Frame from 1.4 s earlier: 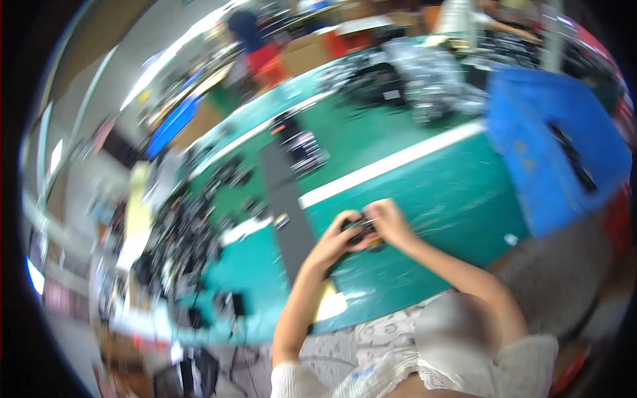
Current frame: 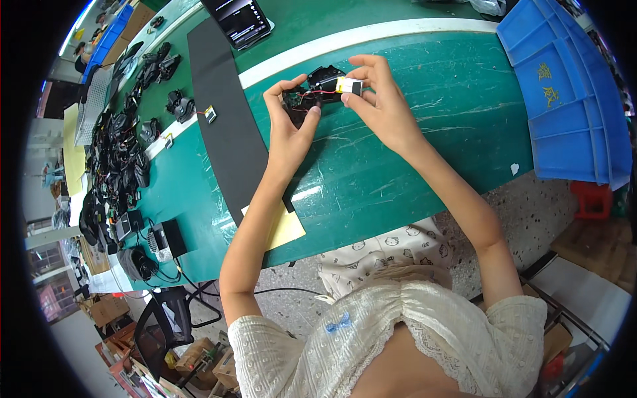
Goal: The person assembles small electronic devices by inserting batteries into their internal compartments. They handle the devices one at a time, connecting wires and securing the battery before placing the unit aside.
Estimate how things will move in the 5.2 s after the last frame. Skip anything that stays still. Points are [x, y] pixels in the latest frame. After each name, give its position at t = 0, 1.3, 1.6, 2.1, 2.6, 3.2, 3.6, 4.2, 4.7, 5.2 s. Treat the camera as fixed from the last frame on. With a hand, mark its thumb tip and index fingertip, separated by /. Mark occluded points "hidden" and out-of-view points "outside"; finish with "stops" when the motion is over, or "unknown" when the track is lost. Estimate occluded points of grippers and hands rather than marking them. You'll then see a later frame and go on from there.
black electronic device with open shell and circuit board: [302, 99] [331, 126] [328, 125] [333, 127] [318, 111] [312, 111] [316, 113] [317, 113] [319, 113] [315, 109]
small silver battery with yellow tape: [349, 86] [344, 84] [360, 125] [369, 132] [354, 118] [327, 97] [340, 101] [343, 110] [358, 77] [357, 87]
left hand: [316, 107]/[295, 82] [320, 113]/[317, 95] [329, 122]/[310, 96] [328, 119]/[308, 110] [311, 101]/[315, 88] [295, 96]/[295, 84] [300, 95]/[309, 87] [305, 97]/[312, 88] [314, 106]/[314, 89] [325, 119]/[310, 84]
right hand: [345, 97]/[356, 61] [351, 88]/[360, 83] [359, 107]/[370, 99] [330, 98]/[334, 71] [332, 93]/[329, 68] [345, 163]/[344, 141] [349, 114]/[341, 100] [346, 117]/[346, 108] [364, 81]/[360, 70] [360, 90]/[357, 77]

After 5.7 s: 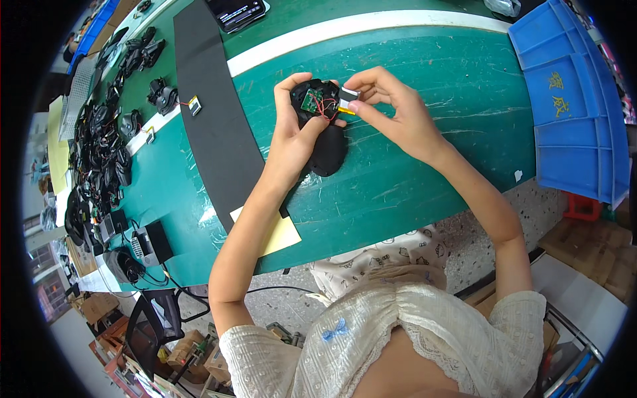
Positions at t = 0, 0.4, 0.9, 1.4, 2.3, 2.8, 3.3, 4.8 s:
black electronic device with open shell and circuit board: [317, 102] [320, 105] [319, 101] [318, 99] [317, 97] [327, 84] [355, 160] [339, 140]
small silver battery with yellow tape: [348, 100] [347, 96] [363, 100] [362, 80] [355, 85] [364, 50] [332, 133] [343, 123]
left hand: [329, 116]/[310, 74] [331, 125]/[318, 75] [326, 111]/[313, 68] [310, 96]/[313, 73] [303, 94]/[311, 71] [315, 93]/[318, 62] [340, 105]/[393, 142] [300, 86]/[361, 110]
right hand: [353, 106]/[350, 86] [355, 101]/[351, 82] [361, 101]/[351, 85] [369, 83]/[362, 88] [357, 91]/[354, 86] [370, 59]/[370, 55] [354, 135]/[336, 115] [362, 127]/[367, 113]

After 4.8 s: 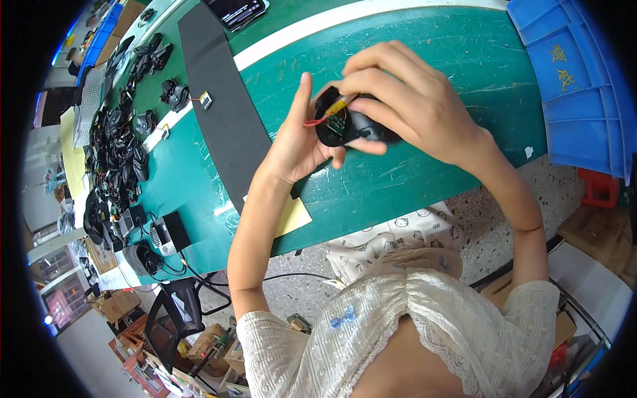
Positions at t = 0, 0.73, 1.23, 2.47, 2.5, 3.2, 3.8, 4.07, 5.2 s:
black electronic device with open shell and circuit board: [340, 121] [318, 99] [308, 100] [317, 94] [317, 93] [333, 77] [337, 81] [345, 89] [342, 86]
small silver battery with yellow tape: [340, 103] [338, 71] hidden [320, 80] [321, 77] [348, 77] [364, 59] [348, 70] [345, 67]
left hand: [299, 74]/[360, 92] [314, 92]/[335, 91] [292, 79]/[301, 78] [305, 84]/[306, 60] [306, 85]/[308, 59] [329, 89]/[326, 52] [310, 73]/[325, 56] [315, 78]/[335, 64] [317, 72]/[340, 59]
right hand: [357, 105]/[359, 90] [342, 85]/[345, 72] [330, 81]/[337, 73] [328, 86]/[333, 76] [327, 86]/[334, 76] [359, 86]/[365, 74] [371, 68]/[375, 58] [358, 76]/[360, 68] [360, 76]/[363, 69]

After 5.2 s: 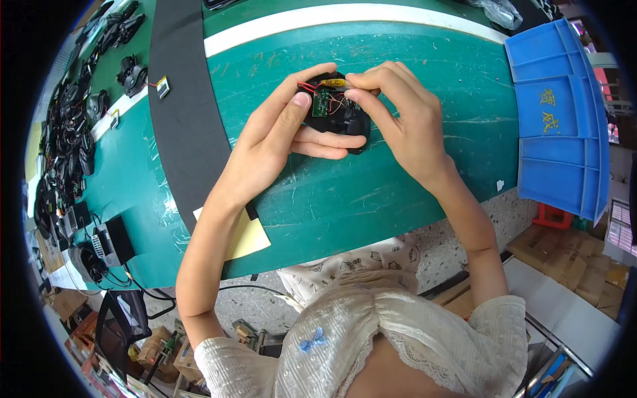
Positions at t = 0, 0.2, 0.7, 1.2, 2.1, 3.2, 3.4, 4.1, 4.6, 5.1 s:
black electronic device with open shell and circuit board: [330, 106] [330, 107] [329, 108] [328, 108] [330, 105] [329, 108] [329, 114] [329, 116] stops
small silver battery with yellow tape: [338, 83] [336, 84] [335, 83] [341, 81] [336, 82] [330, 87] [332, 93] [330, 98] [323, 103] [321, 103]
left hand: [308, 86]/[333, 71] [305, 86]/[330, 70] [304, 88]/[331, 72] [304, 84]/[333, 72] [304, 84]/[332, 69] [317, 93]/[330, 68] [318, 100]/[332, 74] [322, 112]/[332, 84] [322, 114]/[328, 85] [321, 115]/[326, 87]
right hand: [353, 97]/[360, 89] [351, 97]/[357, 89] [345, 94]/[352, 85] [350, 92]/[355, 83] [348, 92]/[351, 83] [343, 95]/[347, 81] [339, 98]/[340, 85] [341, 103]/[336, 92] [338, 115]/[335, 99] [335, 120]/[333, 102]

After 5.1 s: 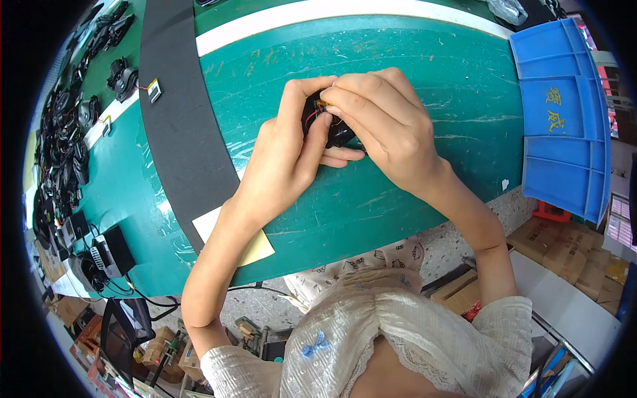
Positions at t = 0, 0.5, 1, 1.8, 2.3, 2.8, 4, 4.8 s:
black electronic device with open shell and circuit board: [329, 119] [336, 111] [331, 103] [323, 104] [322, 103] [321, 100] [333, 114] [331, 118]
small silver battery with yellow tape: [324, 102] [332, 92] [333, 81] [330, 86] [334, 82] [333, 85] [338, 97] [330, 100]
left hand: [325, 115]/[329, 84] [322, 104]/[335, 71] [299, 90]/[323, 76] [298, 91]/[329, 76] [296, 87]/[325, 69] [320, 95]/[330, 66] [335, 113]/[337, 77] [337, 114]/[341, 89]
right hand: [340, 120]/[339, 102] [339, 102]/[338, 88] [334, 113]/[341, 100] [334, 126]/[335, 112] [339, 116]/[341, 103] [344, 112]/[340, 98] [354, 104]/[354, 92] [346, 113]/[339, 95]

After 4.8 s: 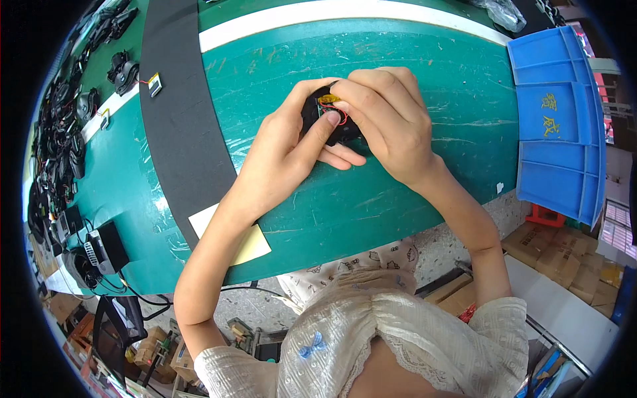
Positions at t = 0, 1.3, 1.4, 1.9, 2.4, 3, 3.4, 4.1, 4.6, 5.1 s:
black electronic device with open shell and circuit board: [330, 116] [324, 111] [321, 108] [323, 108] [316, 107] [319, 107] [317, 107] [311, 104] stops
small silver battery with yellow tape: [330, 99] [321, 97] [321, 94] [321, 91] [307, 88] [315, 85] [317, 85] [311, 83] [305, 77] [306, 77]
left hand: [337, 113]/[341, 89] [332, 115]/[332, 85] [328, 107]/[332, 84] [329, 100]/[327, 81] [299, 85]/[314, 82] [286, 77]/[320, 81] [288, 78]/[321, 86] [281, 77]/[317, 84] [276, 71]/[314, 72] [277, 72]/[314, 70]
right hand: [346, 112]/[340, 94] [339, 124]/[336, 90] [342, 118]/[335, 87] [361, 78]/[348, 63] [341, 97]/[332, 80] [322, 109]/[342, 100] [328, 106]/[341, 104] [320, 123]/[321, 106] [330, 127]/[330, 112] [329, 120]/[326, 102]

